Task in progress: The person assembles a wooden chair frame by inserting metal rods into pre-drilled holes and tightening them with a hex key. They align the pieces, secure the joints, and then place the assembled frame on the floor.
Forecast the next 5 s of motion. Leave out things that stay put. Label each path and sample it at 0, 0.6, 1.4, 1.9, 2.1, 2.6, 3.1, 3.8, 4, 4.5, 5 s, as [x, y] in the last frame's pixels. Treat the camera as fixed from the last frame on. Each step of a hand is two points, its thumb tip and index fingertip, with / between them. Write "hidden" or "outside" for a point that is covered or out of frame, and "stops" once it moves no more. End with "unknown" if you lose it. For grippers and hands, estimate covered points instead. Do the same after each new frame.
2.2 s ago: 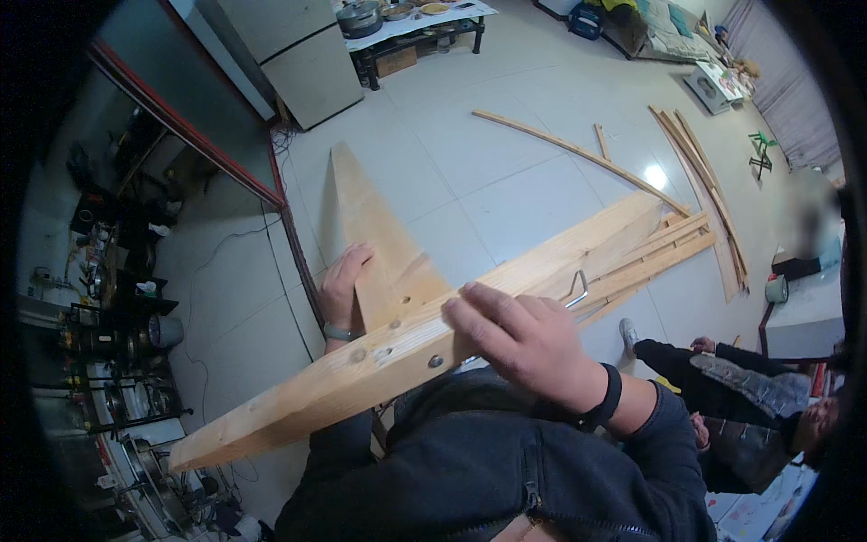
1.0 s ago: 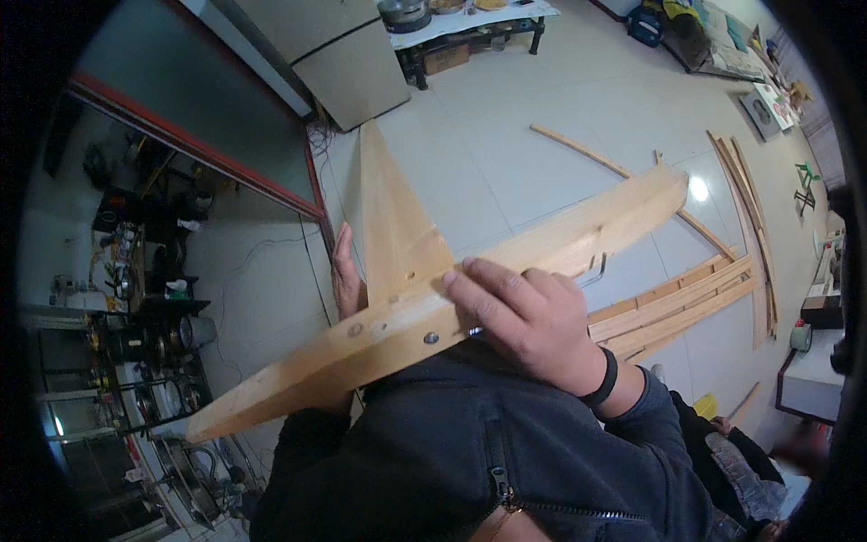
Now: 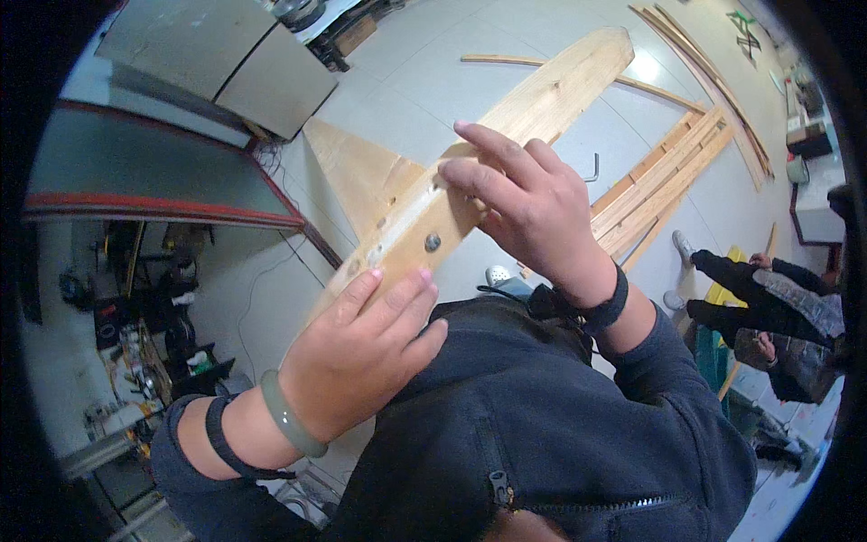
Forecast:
thick wooden post: [427, 224] [470, 192] [487, 187] [484, 192] [491, 202] [505, 235] [500, 231] [471, 235] [480, 224] stops
wide wooden plank: [359, 173] [317, 146] [370, 124] [355, 122] [362, 135] [383, 172] [378, 164] [358, 148] [421, 222] stops
metal hex key: [592, 176] [610, 208] [664, 270] [559, 265] [551, 268] [542, 290] [543, 285] [571, 208] [611, 260] [574, 182] [585, 212]
left hand: [416, 350]/[446, 326] [425, 199]/[470, 140] [490, 198]/[494, 121] [486, 204]/[533, 128] [491, 217]/[536, 141] [510, 257]/[544, 173] [509, 259]/[533, 165] [489, 227]/[515, 148] [487, 224]/[527, 177] [506, 204]/[515, 173] [488, 178]/[507, 144]
right hand: [483, 192]/[458, 170] [496, 183]/[473, 144] [635, 238]/[595, 224] [643, 279]/[594, 270] [644, 250]/[593, 257] [602, 261]/[568, 275] [607, 260]/[572, 267] [534, 236]/[568, 232] [678, 212]/[633, 212] [624, 187]/[593, 160] [514, 258]/[515, 259]

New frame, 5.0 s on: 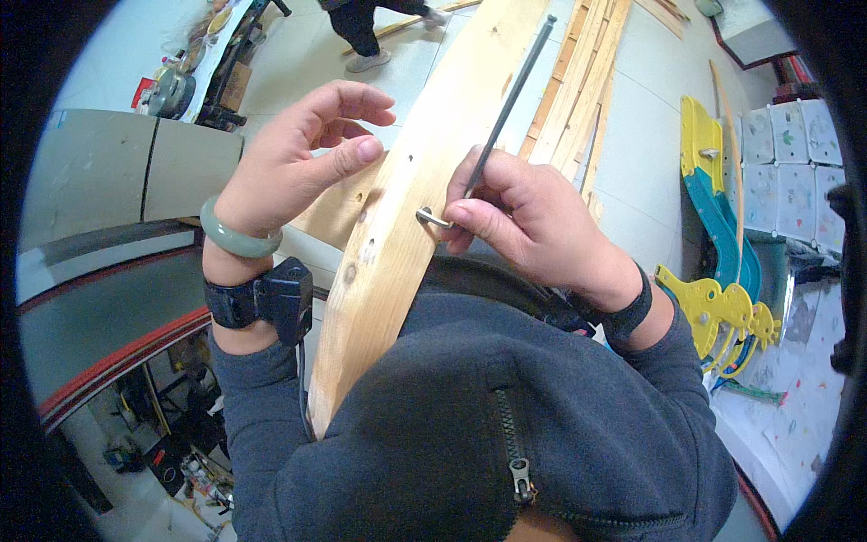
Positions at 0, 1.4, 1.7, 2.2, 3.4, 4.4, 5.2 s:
thick wooden post: [413, 190] [413, 190] [413, 190] [413, 190] [444, 193] [435, 181] [439, 160]
wide wooden plank: [332, 214] [332, 214] [332, 214] [332, 214] [323, 197] [333, 178] [315, 186]
metal hex key: [501, 122] [361, 185] [403, 283] [435, 260] [472, 275] [484, 177] [491, 242]
metal bolt: [424, 214] hidden [430, 206] [424, 224] [466, 198] [457, 187] [465, 160]
left hand: [383, 145]/[390, 102] [311, 223]/[340, 166] [374, 374]/[405, 348] [402, 382]/[417, 352] [376, 220]/[419, 224] [372, 203]/[410, 204] [372, 192]/[401, 196]
right hand: [451, 208]/[456, 208] [443, 219]/[446, 202] [460, 257]/[442, 240] [416, 267]/[445, 276] [456, 229]/[468, 247] [488, 180]/[471, 160] [503, 217]/[474, 209]

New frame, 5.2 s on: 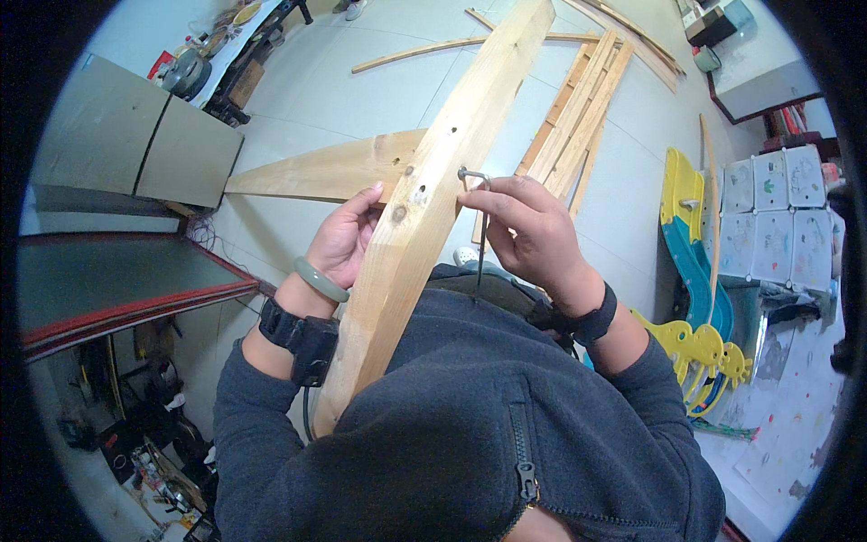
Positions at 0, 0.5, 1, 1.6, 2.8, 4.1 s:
thick wooden post: [442, 165] [445, 165] [431, 188] [428, 179] [426, 222] [429, 169]
metal hex key: [482, 237] [492, 188] [454, 173] [495, 186] hidden [485, 189]
metal bolt: [462, 173] [464, 173] [459, 202] [453, 189] hidden [455, 174]
left hand: [376, 187]/[402, 196] [375, 186]/[405, 193] [373, 210]/[400, 217] [365, 202]/[393, 206] [380, 204]/[406, 209] [368, 191]/[394, 194]
right hand: [494, 218]/[471, 204] [498, 209]/[496, 192] [466, 195]/[457, 166] [505, 201]/[536, 167] [432, 187]/[432, 160] [497, 219]/[482, 209]

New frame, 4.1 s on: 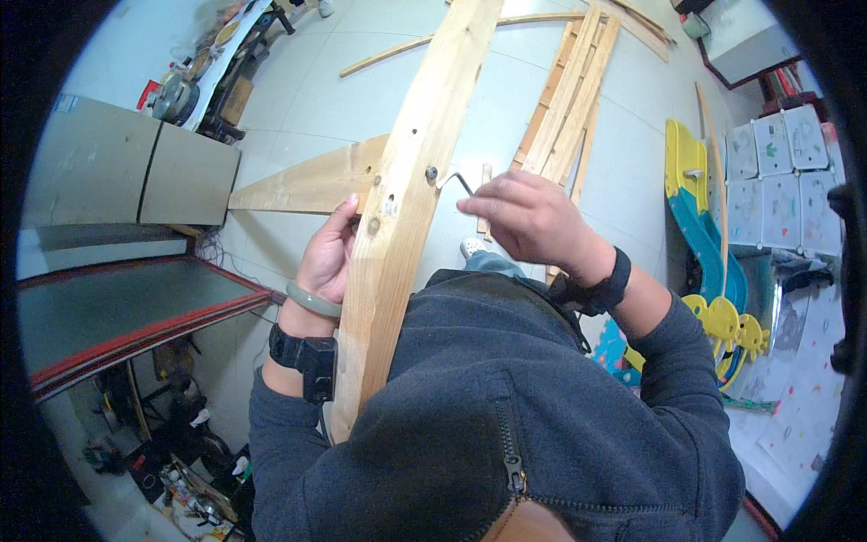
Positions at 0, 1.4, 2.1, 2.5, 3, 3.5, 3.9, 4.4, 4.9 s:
thick wooden post: [410, 169] [417, 193] [419, 195] [424, 197] [444, 204] [452, 197] [456, 195] stops
wide wooden plank: [318, 180] [315, 201] [319, 203] [319, 205] [325, 211] [332, 206] stops
metal hex key: [463, 184] [473, 196] [469, 225] [480, 204] [492, 221] [506, 200] [506, 204] [509, 186] [515, 192]
metal bolt: [431, 173] [436, 202] [442, 207] [445, 209] [458, 220] hidden hidden hidden [468, 213]
left hand: [352, 199]/[378, 199] [354, 220]/[389, 221] [359, 222]/[394, 222] [364, 225]/[398, 227] [381, 230]/[410, 224] [386, 210]/[416, 199] [391, 208]/[420, 198] stops
right hand: [479, 214]/[461, 205] [432, 216]/[444, 192] [436, 225]/[447, 200] [442, 220]/[454, 201] [457, 227]/[466, 213] [466, 219]/[484, 210] stops

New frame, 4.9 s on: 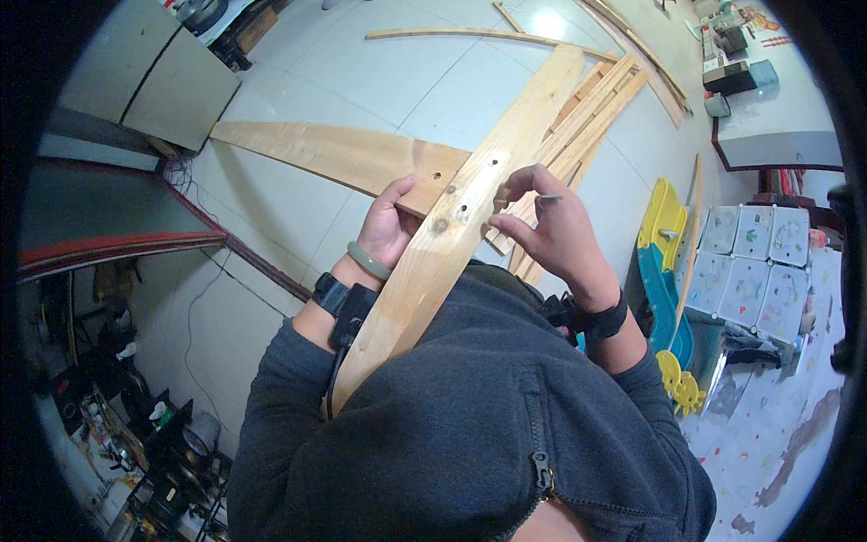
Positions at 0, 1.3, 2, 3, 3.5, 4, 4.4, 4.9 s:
thick wooden post: [477, 187] [474, 184] [475, 184] [478, 204] [530, 243] [572, 219] [589, 209] [666, 191]
wide wooden plank: [349, 156] [348, 154] [349, 154] [357, 160] [372, 164] [380, 147] [320, 158] [282, 144]
metal hex key: [549, 198] [534, 193] [553, 207] [534, 171] hidden hidden hidden hidden
metal bolt: [496, 203] [498, 194] [509, 201] [529, 230] [557, 260] hidden hidden hidden
left hand: [412, 177]/[437, 179] [406, 176]/[437, 177] [411, 177]/[435, 179] [421, 188]/[439, 193] [415, 188]/[429, 192] [367, 183]/[371, 190] [272, 205]/[283, 179] [268, 224]/[277, 196]
right hand: [499, 207]/[512, 199] [494, 198]/[506, 199] [515, 213]/[527, 207] [507, 153]/[498, 184] [553, 193]/[527, 203] [617, 170]/[577, 161] [667, 177]/[647, 156] [719, 208]/[712, 190]

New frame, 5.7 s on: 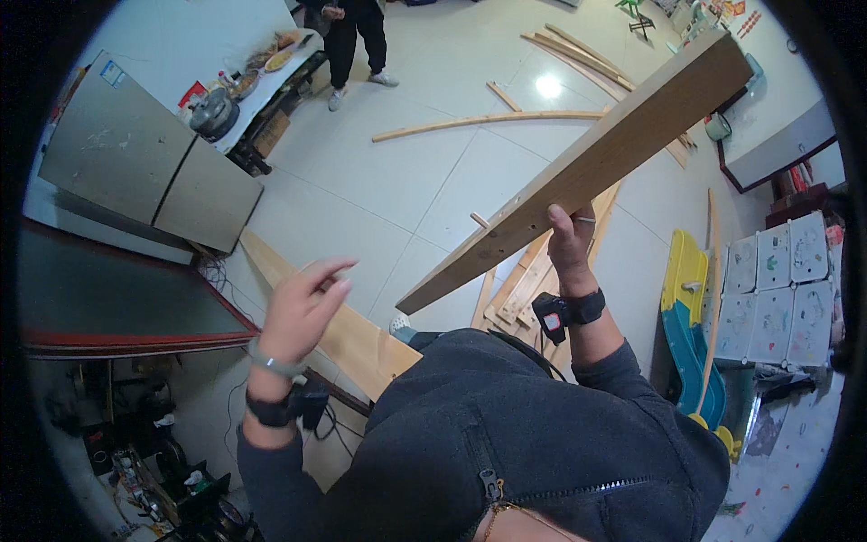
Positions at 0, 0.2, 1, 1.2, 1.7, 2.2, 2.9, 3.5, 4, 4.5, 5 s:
thick wooden post: [542, 210] [545, 214] [553, 252] [550, 247] [589, 254] [601, 251] [572, 254] [392, 239] [351, 301] [347, 318] [336, 323]
metal hex key: [583, 220] [588, 233] [598, 265] [580, 269] [634, 268] [632, 274] [607, 266] [469, 275] [482, 249] [453, 183] [452, 217]
metal bolt: hidden hidden hidden hidden hidden [590, 294] hidden hidden [465, 201] [467, 178] [453, 165]
small wooden dowel: [480, 221] [477, 235] [377, 258] [374, 284] [365, 304] [357, 322] [367, 249] hidden hidden hidden hidden
left hand: [344, 293]/[348, 271] [455, 242]/[465, 227] [384, 270]/[388, 261] [374, 293]/[377, 289] [363, 319]/[371, 338] [363, 323]/[364, 316] [332, 253]/[348, 238] [436, 293]/[410, 242] [368, 317]/[328, 283] [378, 340]/[344, 306] [377, 347]/[341, 318]
right hand: [552, 209]/[558, 184] [549, 223]/[554, 200] [553, 252]/[570, 231] [541, 258]/[554, 240] [601, 244]/[613, 232] [613, 248]/[617, 250] [581, 247]/[590, 244] [440, 304]/[450, 267] [487, 204]/[476, 198] [467, 178]/[466, 176] [460, 166]/[479, 160]

